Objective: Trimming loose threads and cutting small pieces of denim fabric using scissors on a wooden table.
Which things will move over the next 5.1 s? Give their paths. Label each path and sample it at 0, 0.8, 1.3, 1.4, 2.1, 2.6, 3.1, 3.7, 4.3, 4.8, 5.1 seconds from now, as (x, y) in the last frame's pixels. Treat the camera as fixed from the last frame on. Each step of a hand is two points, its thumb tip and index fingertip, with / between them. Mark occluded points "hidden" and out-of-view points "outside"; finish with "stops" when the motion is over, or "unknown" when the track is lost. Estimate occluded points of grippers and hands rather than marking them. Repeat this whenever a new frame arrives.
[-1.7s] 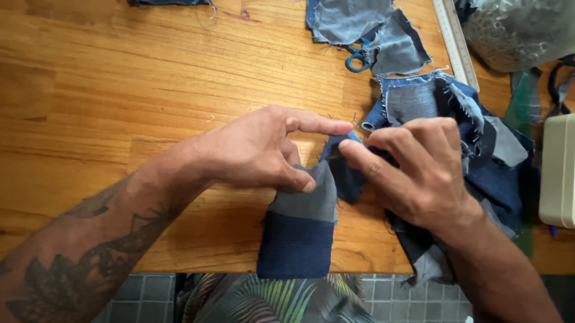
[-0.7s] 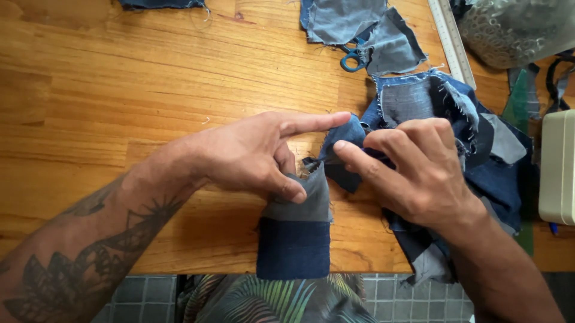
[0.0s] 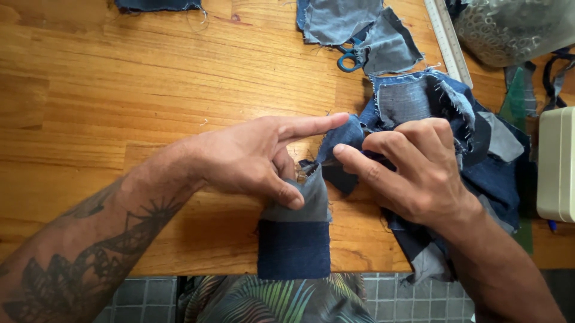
purple-handled thread snips: (332, 162) (348, 156) (413, 146) (409, 152) (405, 151) (373, 150) (348, 147) (344, 149) (345, 151) stops
grey and navy denim piece: (296, 223) (296, 222) (306, 208) (308, 203) (308, 209) (303, 206) stops
blue denim patch: (341, 142) (343, 144) (371, 146) (368, 148) (358, 126) (350, 111) (352, 114) (353, 114) stops
left hand: (303, 208)/(348, 117) (300, 208)/(350, 113) (334, 172)/(315, 130) (349, 182)/(314, 155) (330, 167)/(334, 166) (327, 168)/(305, 171) (324, 169)/(296, 171) (324, 170)/(316, 168) (322, 178)/(308, 181) (321, 179)/(304, 183) (322, 182)/(292, 181)
right hand: (356, 171)/(339, 149) (357, 160)/(354, 144) (372, 134)/(369, 138) (371, 135)/(374, 148) (396, 145)/(399, 111) (367, 166)/(357, 129) (360, 152)/(350, 128) (364, 151)/(345, 129) (364, 154)/(346, 132) (370, 155)/(347, 130) (365, 158)/(344, 136)

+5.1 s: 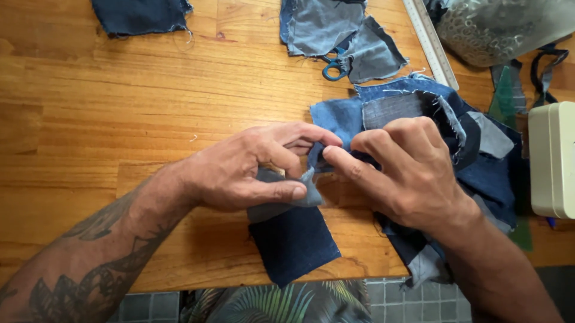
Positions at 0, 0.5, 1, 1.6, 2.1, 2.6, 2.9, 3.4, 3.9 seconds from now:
purple-handled thread snips: (331, 164) (349, 161) (328, 184) (394, 145) (360, 203) (374, 165) (331, 170) (335, 171) (301, 183)
grey and navy denim piece: (290, 218) (293, 221) (284, 190) (305, 158) (303, 175) (307, 171) (295, 182) (290, 181) (294, 195)
blue denim patch: (337, 123) (337, 120) (288, 117) stops
left hand: (305, 194)/(279, 193) (302, 197)/(289, 204) (288, 134)/(286, 143) (187, 114)/(186, 92) (306, 162)/(314, 126) (302, 192)/(326, 139) (286, 172)/(318, 150) (281, 194)/(308, 173) (287, 215)/(311, 178)
right hand: (349, 167)/(328, 146) (346, 167)/(324, 149) (305, 219)/(313, 166) (370, 169)/(370, 163) (323, 236)/(348, 219) (370, 172)/(353, 151) (333, 185)/(331, 155) (334, 186)/(342, 154) (326, 185)/(306, 171)

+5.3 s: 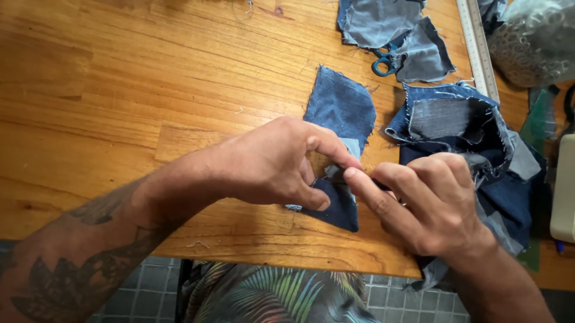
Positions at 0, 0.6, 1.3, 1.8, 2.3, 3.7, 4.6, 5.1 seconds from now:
purple-handled thread snips: (350, 179) (348, 179) (348, 181) (349, 181) (369, 183) (418, 164) (402, 193) (445, 147)
grey and navy denim piece: (335, 190) (337, 190) (338, 193) (337, 193) (336, 196) (336, 175) (367, 163) (370, 129)
left hand: (324, 204)/(349, 178) (325, 204)/(352, 175) (321, 206)/(355, 174) (320, 205)/(354, 172) (320, 204)/(355, 174) (360, 197)/(351, 115) (374, 141)/(386, 132) (354, 149)/(357, 106)
right hand: (366, 184)/(351, 173) (378, 177)/(360, 168) (378, 181)/(361, 170) (377, 181)/(363, 171) (368, 187)/(352, 174) (368, 163)/(350, 147) (362, 193)/(389, 219) (427, 152)/(475, 118)

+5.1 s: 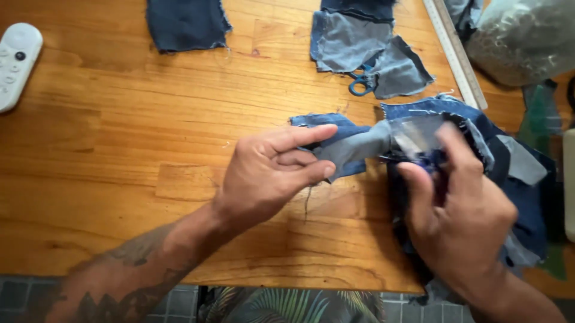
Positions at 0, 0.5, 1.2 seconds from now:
purple-handled thread snips: (422, 159) (348, 180) (342, 180)
right hand: (406, 165)/(447, 129) (341, 190)/(354, 171) (329, 185)/(344, 171)

